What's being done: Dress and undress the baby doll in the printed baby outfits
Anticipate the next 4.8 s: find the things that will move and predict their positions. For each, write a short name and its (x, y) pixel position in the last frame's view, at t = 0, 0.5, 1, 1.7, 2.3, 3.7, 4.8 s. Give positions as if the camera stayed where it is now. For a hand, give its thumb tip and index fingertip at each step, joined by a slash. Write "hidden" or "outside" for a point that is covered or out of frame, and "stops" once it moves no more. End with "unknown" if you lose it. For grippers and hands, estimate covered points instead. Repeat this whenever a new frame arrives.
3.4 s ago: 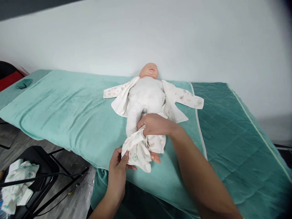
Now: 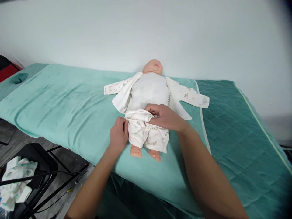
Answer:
printed baby pants: (146, 131) (145, 132) (145, 132) (145, 132) (145, 132) (145, 136) (146, 124)
printed baby shirt: (176, 95) (176, 95) (176, 95) (175, 93) (179, 97) (174, 82) (174, 82)
left hand: (127, 122)/(128, 126) (126, 110)/(127, 111) (123, 99)/(124, 102) (123, 85)/(120, 89) (115, 91)/(112, 91) (137, 122)/(136, 123) (127, 95)/(126, 97)
right hand: (146, 121)/(146, 118) (143, 118)/(142, 116) (151, 106)/(150, 106) (171, 96)/(175, 100) (193, 99)/(198, 99) (145, 126)/(150, 123) (170, 94)/(171, 96)

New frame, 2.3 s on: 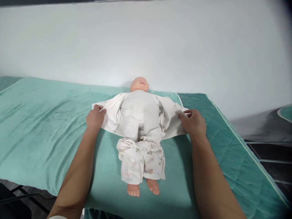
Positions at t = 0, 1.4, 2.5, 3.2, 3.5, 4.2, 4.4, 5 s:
printed baby pants: (141, 157) (142, 162) (141, 146) (140, 146) (140, 148) (138, 143) (138, 143) (139, 145)
left hand: (105, 110)/(101, 109) (133, 150)/(132, 149) (119, 115)/(118, 118) (133, 121)/(135, 115) (137, 123)/(135, 121) (127, 113)/(123, 114) (129, 115)/(123, 116) (130, 120)/(128, 119)
right hand: (180, 114)/(184, 114) (142, 153)/(147, 149) (162, 116)/(162, 116) (151, 121)/(153, 117) (149, 124)/(148, 120) (156, 118)/(157, 117) (155, 119)/(157, 120) (153, 124)/(161, 128)

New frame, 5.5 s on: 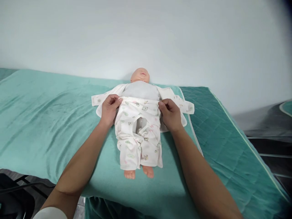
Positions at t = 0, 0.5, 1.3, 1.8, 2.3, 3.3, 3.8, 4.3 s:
left hand: (122, 99)/(119, 100) (126, 103)/(123, 106) (125, 107)/(128, 107) (130, 108)/(131, 104) (132, 107)/(134, 103) (131, 106)/(130, 103) (131, 106)/(132, 101) (131, 109)/(131, 100)
right hand: (159, 102)/(161, 108) (156, 108)/(159, 110) (152, 110)/(156, 114) (153, 111)/(155, 109) (149, 110)/(147, 103) (155, 116)/(150, 107) (154, 115)/(150, 106) (151, 108)/(149, 107)

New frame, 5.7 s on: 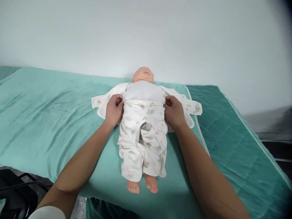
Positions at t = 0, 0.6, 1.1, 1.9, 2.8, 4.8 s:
printed baby pants: (143, 138) (143, 141) (143, 142) (143, 135) (144, 130) (142, 125)
left hand: (124, 103)/(126, 98) (135, 108)/(135, 104) (136, 110)/(135, 107) (133, 98)/(133, 98) (134, 87)/(134, 87) (126, 98)/(131, 91)

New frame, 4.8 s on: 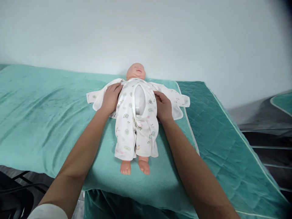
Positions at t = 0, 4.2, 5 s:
left hand: (121, 93)/(125, 86) (123, 96)/(126, 96) (115, 111)/(118, 107)
right hand: (154, 97)/(151, 92) (151, 94)/(147, 99) (149, 159)/(148, 147)

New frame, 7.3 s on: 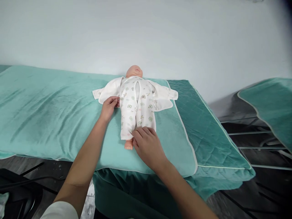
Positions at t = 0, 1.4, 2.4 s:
left hand: (118, 100)/(120, 99) (127, 107)/(128, 103) (122, 107)/(123, 110)
right hand: (137, 137)/(133, 140) (144, 110)/(141, 105) (142, 113)/(139, 112)

